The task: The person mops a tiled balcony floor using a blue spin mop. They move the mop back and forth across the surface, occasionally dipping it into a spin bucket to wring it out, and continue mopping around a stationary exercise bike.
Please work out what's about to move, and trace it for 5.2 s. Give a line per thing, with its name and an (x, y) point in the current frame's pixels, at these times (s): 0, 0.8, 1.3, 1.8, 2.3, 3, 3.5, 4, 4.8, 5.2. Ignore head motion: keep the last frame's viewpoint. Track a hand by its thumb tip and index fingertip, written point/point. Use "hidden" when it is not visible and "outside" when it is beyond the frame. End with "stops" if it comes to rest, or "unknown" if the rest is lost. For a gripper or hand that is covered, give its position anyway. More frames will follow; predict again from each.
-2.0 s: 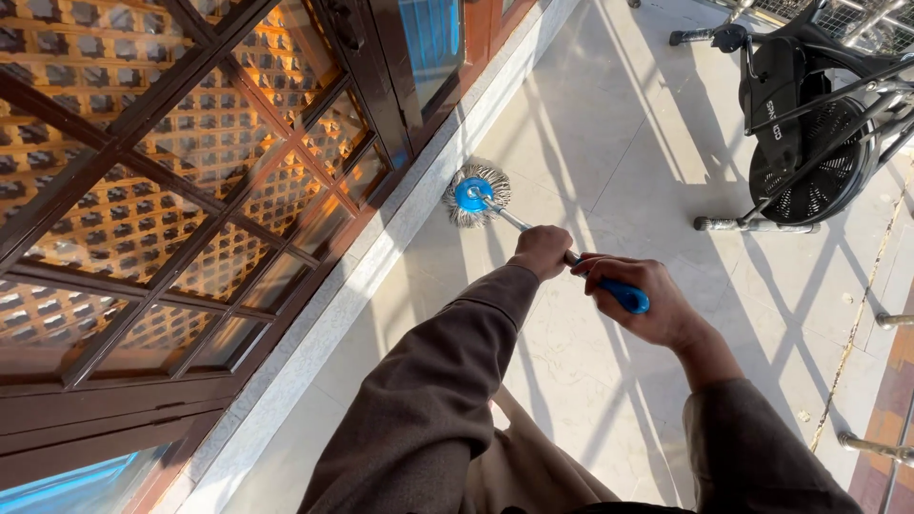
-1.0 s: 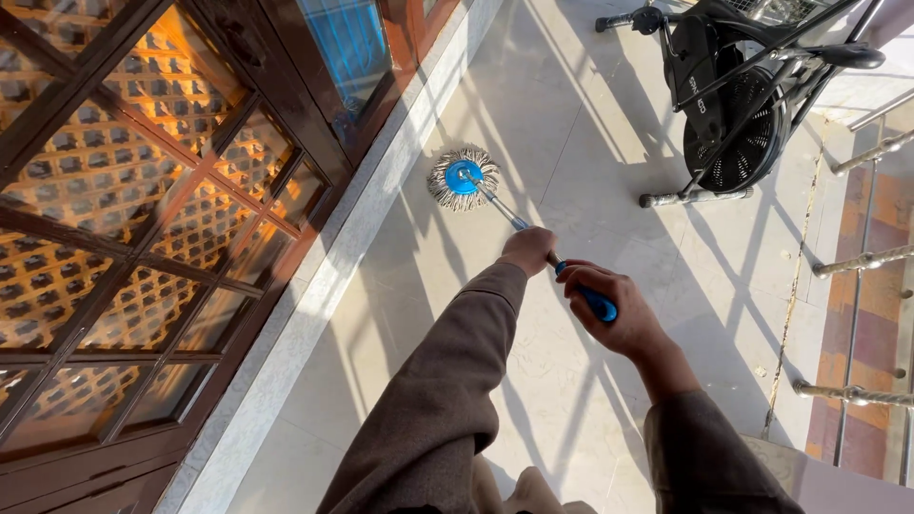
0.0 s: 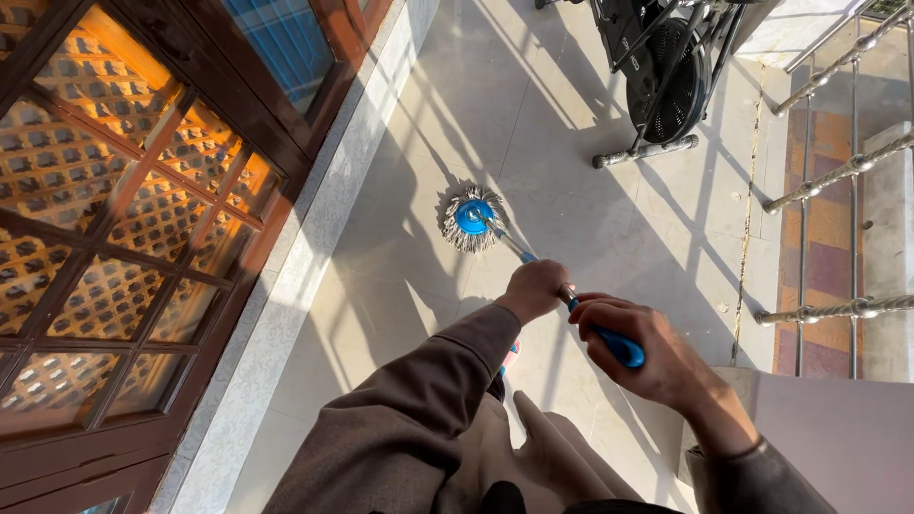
blue spin mop: (517, 248) (611, 192) (648, 210) (679, 163) (793, 292) (777, 216) (786, 438) (692, 268) outside (516, 287)
left hand: (556, 287)/(554, 291) (651, 240)/(645, 242) (659, 246)/(655, 253) (707, 219)/(700, 224) (864, 351)/(859, 348) (799, 289)/(793, 291) outside (714, 322)/(709, 323) outside (558, 320)/(558, 332)
right hand: (590, 341)/(589, 346) (717, 249)/(706, 259) (707, 283)/(704, 284) (758, 234)/(752, 236) outside (863, 315)/(851, 308) outside (745, 376)/(746, 373) outside (548, 397)/(550, 396)

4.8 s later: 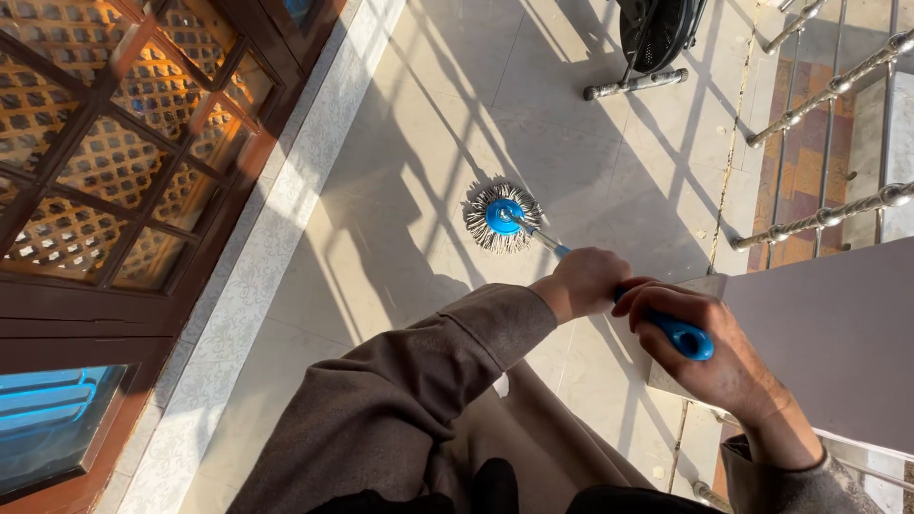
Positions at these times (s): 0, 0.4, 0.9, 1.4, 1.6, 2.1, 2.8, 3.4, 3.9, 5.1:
blue spin mop: (548, 241) (486, 105) (435, 85) (319, 160) (328, 106) (326, 10) (191, 50) outside outside (34, 298)
left hand: (613, 283)/(604, 296) (526, 157)/(526, 172) (464, 135)/(469, 150) (387, 203)/(390, 219) (387, 152)/(390, 169) (365, 68)/(371, 82) (262, 98)/(271, 118) outside/(323, 9) (297, 24)/(306, 37) (133, 328)/(149, 337)
right hand: (633, 326)/(632, 337) (503, 162)/(505, 164) (436, 152)/(438, 152) (329, 232)/(330, 235) (329, 164)/(331, 166) (308, 61)/(309, 57) (162, 84)/(171, 86) outside (245, 14)/(247, 13) outside

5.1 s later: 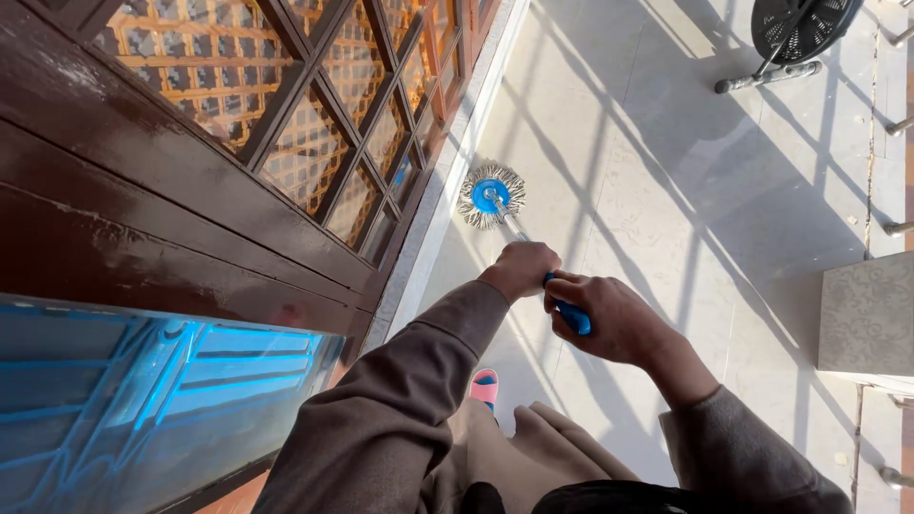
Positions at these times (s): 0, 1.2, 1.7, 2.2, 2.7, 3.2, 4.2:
blue spin mop: (514, 228) (617, 251) (632, 174) (697, 323) (726, 241) (788, 219) outside
left hand: (542, 268)/(544, 279) (623, 308)/(618, 313) (621, 228)/(623, 231) (698, 378)/(693, 379) (706, 293)/(706, 296) (758, 289)/(760, 285) (860, 286)/(863, 281)
right hand: (550, 319)/(560, 315) (645, 343)/(652, 352) (624, 242)/(629, 247) (736, 431)/(735, 433) (738, 323)/(744, 329) (839, 313)/(841, 318) outside

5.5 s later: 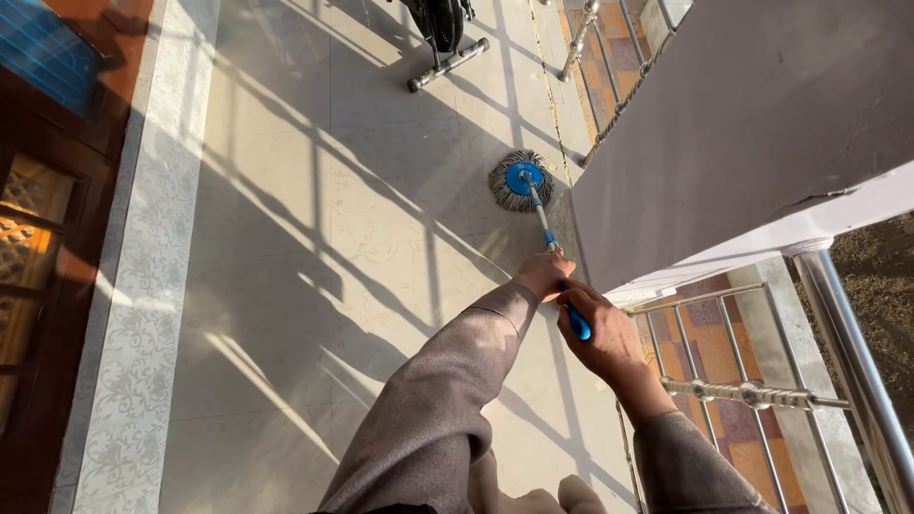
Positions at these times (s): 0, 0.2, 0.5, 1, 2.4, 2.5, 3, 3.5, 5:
blue spin mop: (544, 221) (550, 167) (553, 183) (619, 454) outside outside (297, 342) (193, 486) outside
left hand: (564, 273)/(569, 274) (561, 212)/(559, 209) (572, 246)/(572, 242) (669, 498)/(666, 494) outside outside (362, 367)/(372, 356) (313, 476)/(311, 485) outside
right hand: (560, 316)/(558, 305) (565, 238)/(566, 221) (576, 274)/(574, 257) outside outside outside (326, 468)/(320, 455) outside outside

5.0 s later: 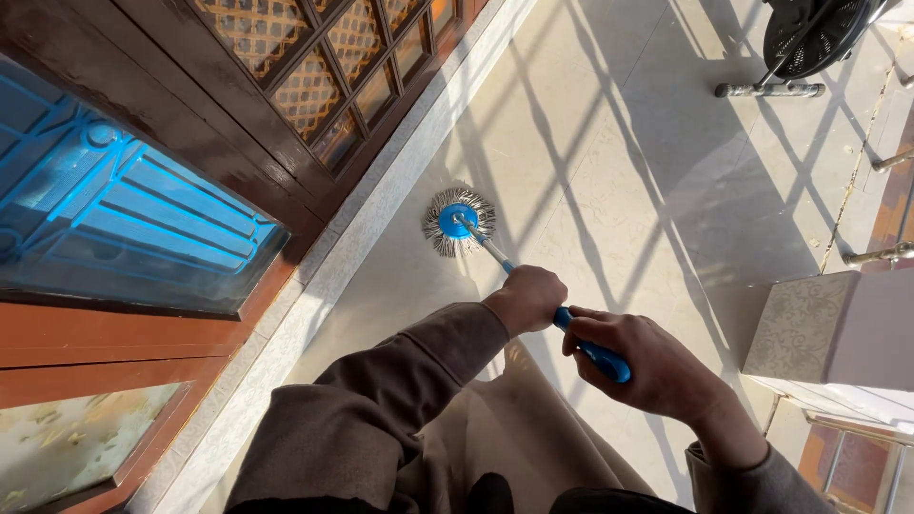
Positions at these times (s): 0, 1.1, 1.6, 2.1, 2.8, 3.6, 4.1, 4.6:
blue spin mop: (500, 256) (359, 218) (340, 287) (421, 118) (357, 328) (521, 232) (558, 352) (698, 234)
left hand: (542, 299)/(543, 307) (428, 259)/(422, 266) (433, 317)/(431, 325) (455, 162)/(465, 166) (406, 391)/(416, 385) (520, 299)/(527, 300) (560, 418)/(567, 414) (673, 295)/(676, 303)
right hand: (583, 357)/(584, 361) (377, 296)/(387, 293) (348, 372)/(367, 396) (415, 158)/(420, 164) (331, 410)/(337, 427) (493, 299)/(497, 308) (542, 435)/(544, 441) (685, 299)/(684, 307)

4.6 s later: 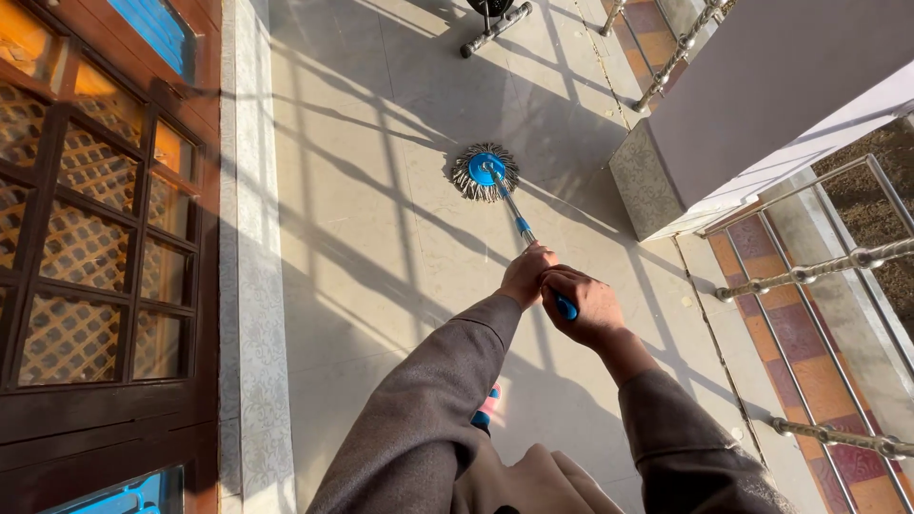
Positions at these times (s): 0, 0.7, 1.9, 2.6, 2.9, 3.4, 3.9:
blue spin mop: (518, 217) (715, 398) outside outside outside outside outside
left hand: (545, 267)/(552, 272) (780, 467)/(765, 451) outside outside outside outside outside
right hand: (545, 292)/(550, 298) outside outside outside outside outside outside

